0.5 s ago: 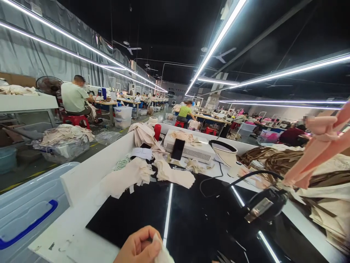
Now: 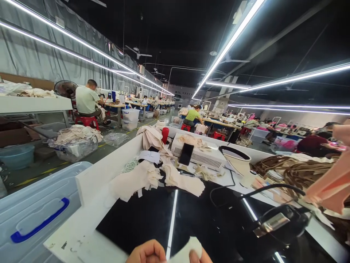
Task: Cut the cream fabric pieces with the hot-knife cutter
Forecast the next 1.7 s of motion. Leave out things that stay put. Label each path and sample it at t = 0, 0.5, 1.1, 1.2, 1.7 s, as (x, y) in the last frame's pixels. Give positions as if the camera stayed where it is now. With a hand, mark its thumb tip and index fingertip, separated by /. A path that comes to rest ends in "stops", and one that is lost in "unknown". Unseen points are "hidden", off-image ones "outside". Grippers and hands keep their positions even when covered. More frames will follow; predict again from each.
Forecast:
cream fabric piece: hidden (169, 235) (184, 188) (185, 183) (181, 183)

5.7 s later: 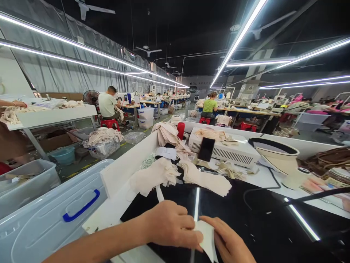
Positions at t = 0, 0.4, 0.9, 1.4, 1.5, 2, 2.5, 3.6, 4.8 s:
cream fabric piece: (198, 234) (189, 220) (190, 225) (191, 236) (192, 237) (192, 236) (191, 235) stops
left hand: (204, 254)/(198, 235) outside/(208, 257) outside outside outside outside outside outside outside

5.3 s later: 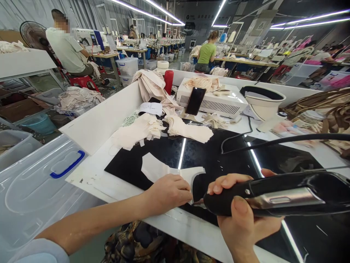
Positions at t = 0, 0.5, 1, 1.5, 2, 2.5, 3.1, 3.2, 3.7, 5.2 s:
cream fabric piece: (171, 172) (170, 173) (171, 173) (171, 173) (167, 185) (161, 183) (159, 180) stops
black hot-knife cutter: (277, 195) (279, 192) (276, 192) (272, 190) (309, 187) (282, 173) (272, 170) (271, 171) (278, 170) (274, 174)
left hand: (191, 197)/(188, 201) (188, 196)/(186, 202) (190, 197)/(188, 203) (190, 198)/(189, 202) (178, 214)/(180, 212) (196, 198)/(201, 194) (189, 196)/(195, 190) (188, 196)/(194, 190) (185, 196)/(194, 187) (190, 195)/(196, 187)
right hand: (230, 189)/(264, 169) (234, 186)/(269, 169) (230, 184)/(265, 167) (227, 183)/(258, 166) (257, 177)/(298, 161) (242, 167)/(271, 153) (233, 166)/(263, 154) (233, 166)/(263, 153) (239, 164)/(266, 154) (237, 170)/(264, 158)

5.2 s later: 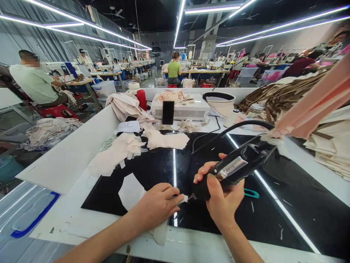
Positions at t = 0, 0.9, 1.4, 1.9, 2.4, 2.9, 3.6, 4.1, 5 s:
black hot-knife cutter: (231, 169) (236, 174) (232, 173) (231, 172) (219, 170) (216, 170) (233, 173) (221, 178) (235, 191)
left hand: (180, 208)/(183, 198) (174, 208)/(178, 209) (173, 207)/(174, 212) (171, 207)/(176, 210) (172, 208)/(177, 209) (172, 208)/(178, 209) (170, 207)/(177, 209) (173, 208)/(177, 209) (157, 216)/(170, 210)
right hand: (205, 172)/(222, 156) (208, 175)/(224, 160) (203, 173)/(222, 160) (204, 173)/(222, 158) (194, 173)/(209, 158) (193, 172)/(208, 159) (204, 175)/(218, 159) (196, 180)/(209, 164) (203, 190)/(221, 172)

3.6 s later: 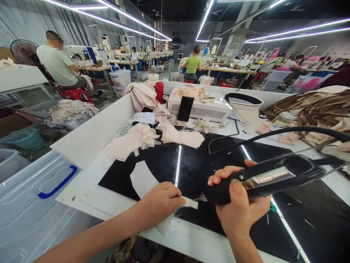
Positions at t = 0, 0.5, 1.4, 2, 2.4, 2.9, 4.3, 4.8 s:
black hot-knife cutter: (262, 180) (247, 182) (262, 198) (270, 210) (275, 216) (257, 190) (236, 178) (226, 171)
left hand: (177, 200)/(184, 204) (181, 201)/(184, 203) (164, 205)/(178, 203) (164, 205)/(177, 206) (187, 238)/(185, 209) (185, 248)/(187, 210) (184, 250)/(186, 212) (184, 253)/(185, 213)
right hand: (227, 176)/(244, 162) (216, 180)/(233, 165) (224, 190)/(246, 176) (224, 199)/(248, 186) (224, 205)/(246, 189) (221, 185)/(239, 171) (206, 177)/(221, 163) (200, 172)/(214, 158)

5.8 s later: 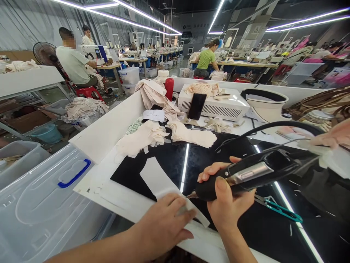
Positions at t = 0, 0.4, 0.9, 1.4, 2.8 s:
cream fabric piece: (168, 188) (173, 189) (177, 198) (173, 193) (173, 192)
black hot-knife cutter: (247, 174) (290, 189) (316, 210) (300, 209) (291, 195)
left hand: (194, 237)/(195, 211) (170, 196)/(180, 191) (174, 195)/(179, 194) (201, 215)/(201, 219) (193, 210)/(199, 212)
right hand: (212, 172)/(231, 160) (246, 186)/(261, 166) (261, 199)/(278, 181) (248, 199)/(268, 182) (245, 188)/(263, 173)

